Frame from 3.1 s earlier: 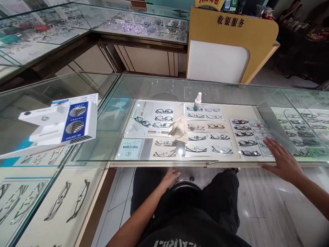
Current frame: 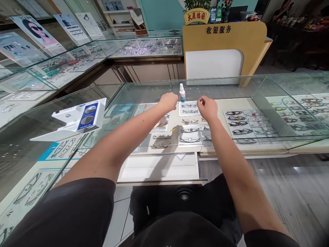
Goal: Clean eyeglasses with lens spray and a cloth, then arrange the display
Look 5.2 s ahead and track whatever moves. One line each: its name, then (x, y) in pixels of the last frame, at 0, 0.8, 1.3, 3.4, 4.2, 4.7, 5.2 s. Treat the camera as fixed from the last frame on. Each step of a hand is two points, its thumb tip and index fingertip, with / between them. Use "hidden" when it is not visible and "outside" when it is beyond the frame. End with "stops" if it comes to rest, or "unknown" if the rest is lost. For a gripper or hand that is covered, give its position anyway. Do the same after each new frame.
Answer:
left hand: (175, 111)/(175, 107) (175, 112)/(176, 105) (175, 113)/(172, 109) (76, 151)/(58, 160) (173, 160)/(173, 165) (191, 140)/(190, 137) (189, 137)/(189, 139)
right hand: (199, 102)/(200, 105) (199, 102)/(199, 106) (199, 103)/(199, 106) (194, 109)/(196, 111) (202, 133)/(205, 137) (226, 120)/(228, 121) (225, 119)/(227, 121)

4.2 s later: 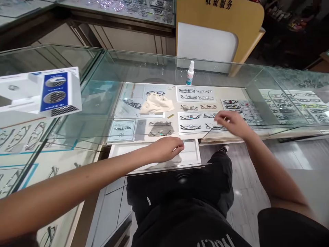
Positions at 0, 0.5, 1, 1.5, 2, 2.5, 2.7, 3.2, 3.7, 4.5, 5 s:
bunch of two black half-rim eyeglasses: (190, 122) (190, 122) (191, 123) (196, 145) (214, 149) (202, 114) (201, 115) stops
left hand: (184, 148)/(181, 153) (191, 127)/(189, 125) (189, 124)/(188, 126) (193, 147)/(190, 148) (211, 151)/(205, 154) (201, 117)/(197, 118) (200, 118)/(196, 119) (212, 156)/(207, 160) (192, 114)/(192, 111) (189, 106)/(187, 107) (188, 105)/(188, 108)
right hand: (215, 120)/(215, 124) (232, 107)/(234, 108) stops

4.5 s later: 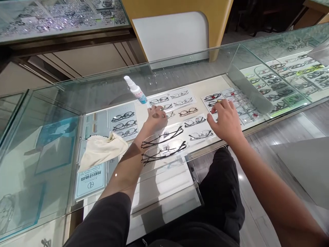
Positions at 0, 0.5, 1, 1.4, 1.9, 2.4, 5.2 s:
bunch of two thin metal eyeglasses: (164, 111) (165, 114) (169, 155) (170, 199) (159, 127) (161, 116) (158, 119)
left hand: (167, 118)/(165, 120) (165, 118)/(166, 121) (174, 162)/(172, 160) (167, 206)/(162, 210) (159, 134)/(152, 137) (160, 122)/(159, 125) unknown

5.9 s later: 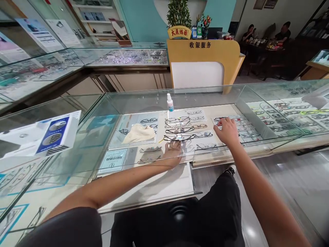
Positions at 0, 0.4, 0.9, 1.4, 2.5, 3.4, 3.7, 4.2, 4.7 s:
cream cleaning cloth: (139, 133) (139, 133) (139, 133) (139, 133) (84, 142) (70, 152) (69, 152) (73, 150) (74, 150)
small white lens spray bottle: (170, 104) (170, 104) (180, 99) (216, 100) (213, 106) stops
thin dark-framed eyeglasses: hidden (173, 174) (164, 127) (179, 114) stops
bunch of two brown thin-framed eyeglasses: (150, 155) (150, 155) (150, 155) (150, 155) (150, 155) (149, 156) (147, 161) (118, 194) (140, 139)
right hand: (216, 126)/(218, 127) (184, 111)/(187, 109) (180, 100)/(183, 101) (214, 101)/(217, 102) (168, 147)/(174, 155) (151, 159)/(153, 158) (149, 161)/(151, 160) (129, 195)/(132, 191) (144, 137)/(144, 139)

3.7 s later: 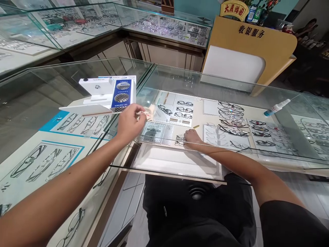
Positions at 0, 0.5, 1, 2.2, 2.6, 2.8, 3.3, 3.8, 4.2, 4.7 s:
cream cleaning cloth: (149, 113) (152, 112) (153, 113) (148, 112) (146, 107) (146, 105) (142, 106) (145, 109) (147, 110) (148, 111)
bunch of two brown thin-framed eyeglasses: (184, 141) (183, 164) (196, 119) stops
bunch of two black full-rim eyeglasses: (184, 112) (184, 112) (184, 112) (184, 112) (184, 112) (183, 112) (184, 112) (176, 140) (190, 155) (200, 101)
right hand: (185, 141)/(185, 141) (188, 167)/(193, 165) (199, 118)/(198, 121) unknown

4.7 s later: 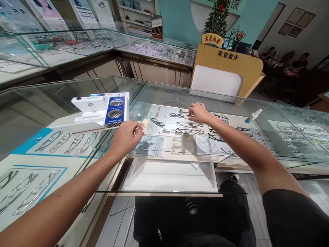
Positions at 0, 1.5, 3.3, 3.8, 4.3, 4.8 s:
black round-framed eyeglasses: (176, 115) (176, 115) (171, 133) (177, 123) (190, 107) (188, 108)
right hand: (189, 117)/(190, 118) (190, 118)/(188, 112) (165, 145)/(160, 140) (185, 135)/(176, 127) (185, 107)/(189, 113) (174, 140)/(174, 142)

